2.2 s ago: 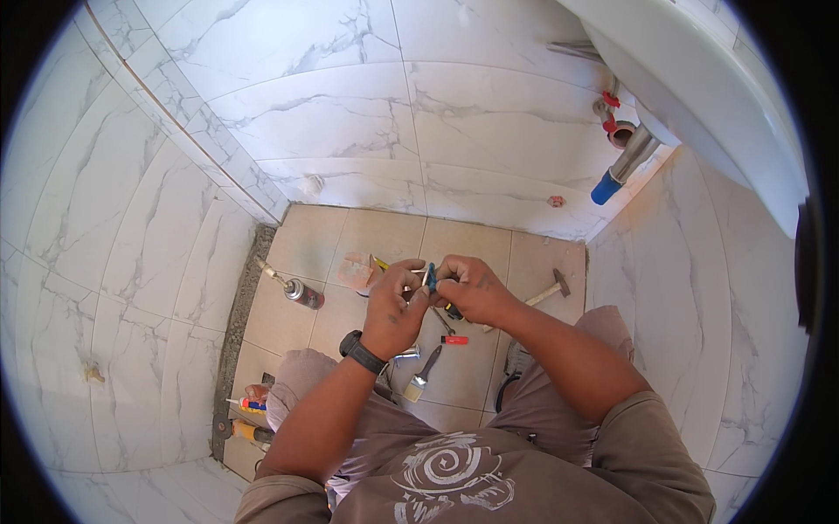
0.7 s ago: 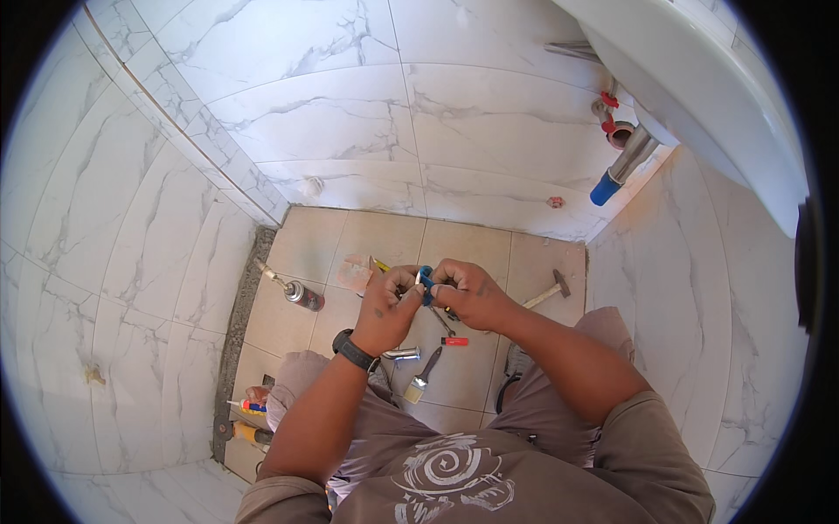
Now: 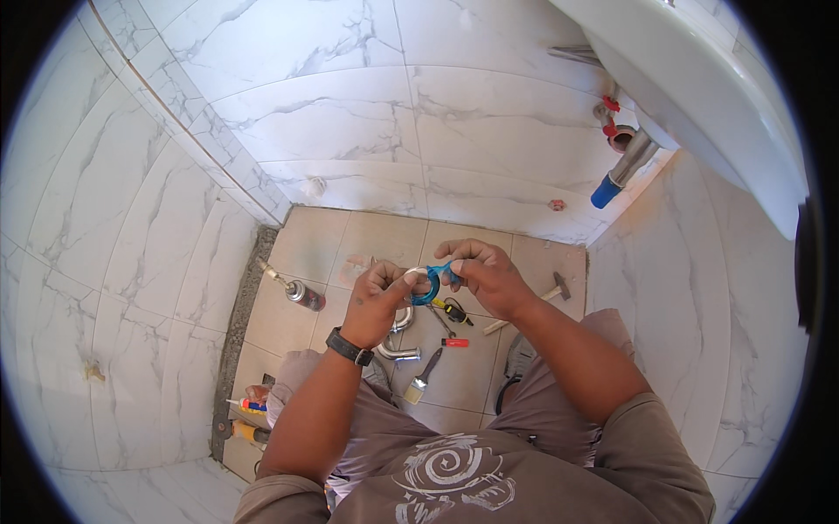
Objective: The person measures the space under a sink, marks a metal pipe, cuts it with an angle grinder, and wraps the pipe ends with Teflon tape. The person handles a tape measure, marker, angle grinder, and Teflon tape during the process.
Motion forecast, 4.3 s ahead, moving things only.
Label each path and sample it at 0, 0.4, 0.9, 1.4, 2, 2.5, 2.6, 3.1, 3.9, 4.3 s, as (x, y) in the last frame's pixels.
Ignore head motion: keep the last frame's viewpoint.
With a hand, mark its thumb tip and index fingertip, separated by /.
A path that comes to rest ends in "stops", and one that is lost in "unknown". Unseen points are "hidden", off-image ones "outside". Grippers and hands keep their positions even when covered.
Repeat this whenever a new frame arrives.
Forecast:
blue protective film strip: (437, 278) (427, 288) (432, 274) (439, 285) (433, 269) (449, 273) (450, 282) (451, 308) (443, 291) (445, 275)
left hand: (412, 274)/(406, 282) (417, 281)/(408, 291) (416, 280)/(407, 285) (434, 300)/(425, 292) (422, 284)/(418, 289) (423, 290)/(418, 292) (425, 293)/(419, 293) (427, 296)/(424, 289) (411, 275)/(417, 277) (415, 278)/(419, 278)
right hand: (453, 265)/(449, 264) (442, 265)/(438, 268) (442, 267)/(438, 269) (449, 276)/(450, 276) (439, 278)/(437, 282) (455, 266)/(455, 256) (452, 270)/(451, 253) (443, 283)/(447, 280) (445, 278)/(443, 280) (436, 285)/(452, 274)

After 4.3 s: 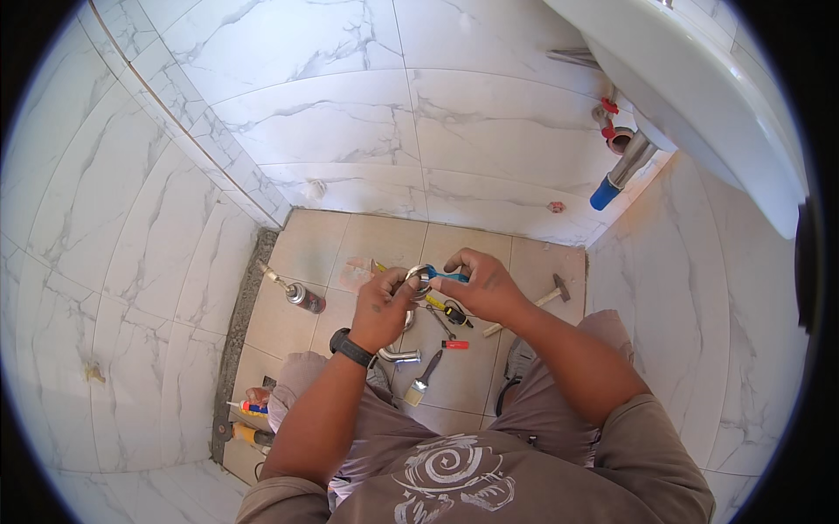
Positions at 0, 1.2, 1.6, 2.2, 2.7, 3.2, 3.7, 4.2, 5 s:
chrome flange ring: (419, 280) (416, 285) (417, 284) (421, 278) (423, 277) (437, 284) (440, 291) stops
blue protective film strip: (446, 276) (460, 266) (449, 280) (454, 317) (490, 349) stops
left hand: (415, 281)/(419, 280) (412, 281)/(415, 286) (409, 278)/(417, 279) (413, 280)/(417, 271) (418, 286)/(418, 265) (427, 305)/(433, 263) (425, 311)/(438, 268) (428, 311)/(431, 266) (429, 309)/(428, 269)
right hand: (437, 287)/(452, 276) (451, 274)/(455, 280) (448, 288)/(453, 286) (450, 293)/(467, 294) (452, 298)/(455, 275) (442, 298)/(436, 274) (441, 301)/(439, 288) stops

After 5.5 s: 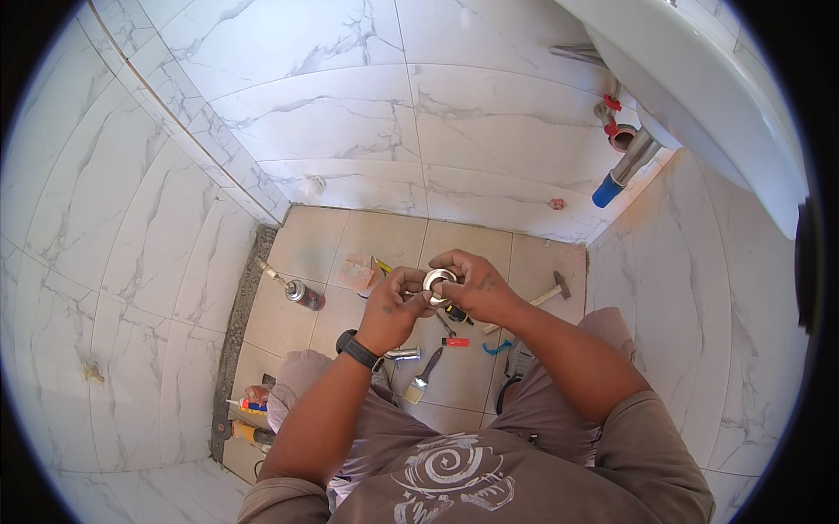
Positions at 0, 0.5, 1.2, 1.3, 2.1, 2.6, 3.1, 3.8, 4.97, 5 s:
chrome flange ring: (439, 286) (441, 288) (441, 286) (441, 286) (441, 289) (442, 289) (440, 290) (441, 289) (429, 286) (414, 279)
left hand: (428, 293)/(426, 278) (429, 293)/(428, 281) (431, 293)/(428, 282) (432, 293)/(427, 282) (431, 295)/(429, 285) (432, 293)/(427, 284) (430, 294)/(428, 287) (431, 295)/(427, 286) (418, 289)/(406, 286) (409, 286)/(396, 283)

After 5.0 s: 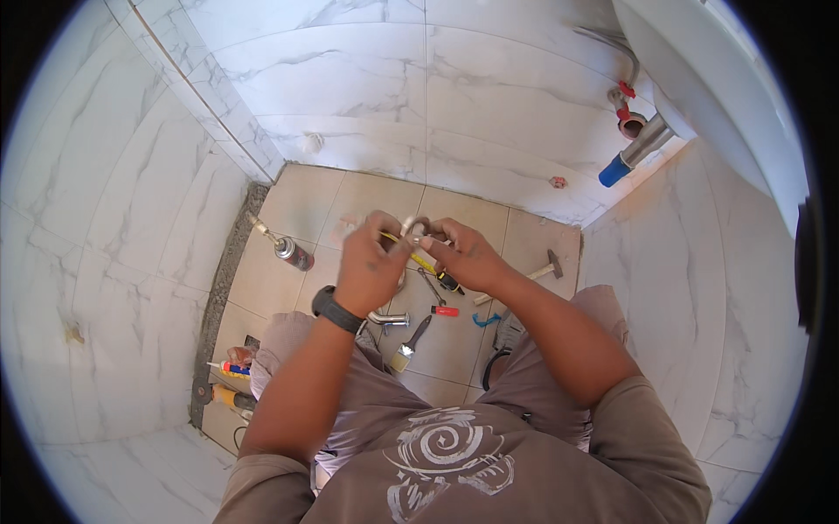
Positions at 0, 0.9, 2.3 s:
chrome flange ring: (416, 232) (317, 206) (410, 240)
straight chrome pipe: hidden (406, 267) (450, 254)
left hand: (411, 236)/(398, 233) (313, 215)/(306, 214) (417, 261)/(402, 196)
right hand: (431, 249)/(434, 239) (395, 280)/(412, 284) (458, 287)/(469, 244)

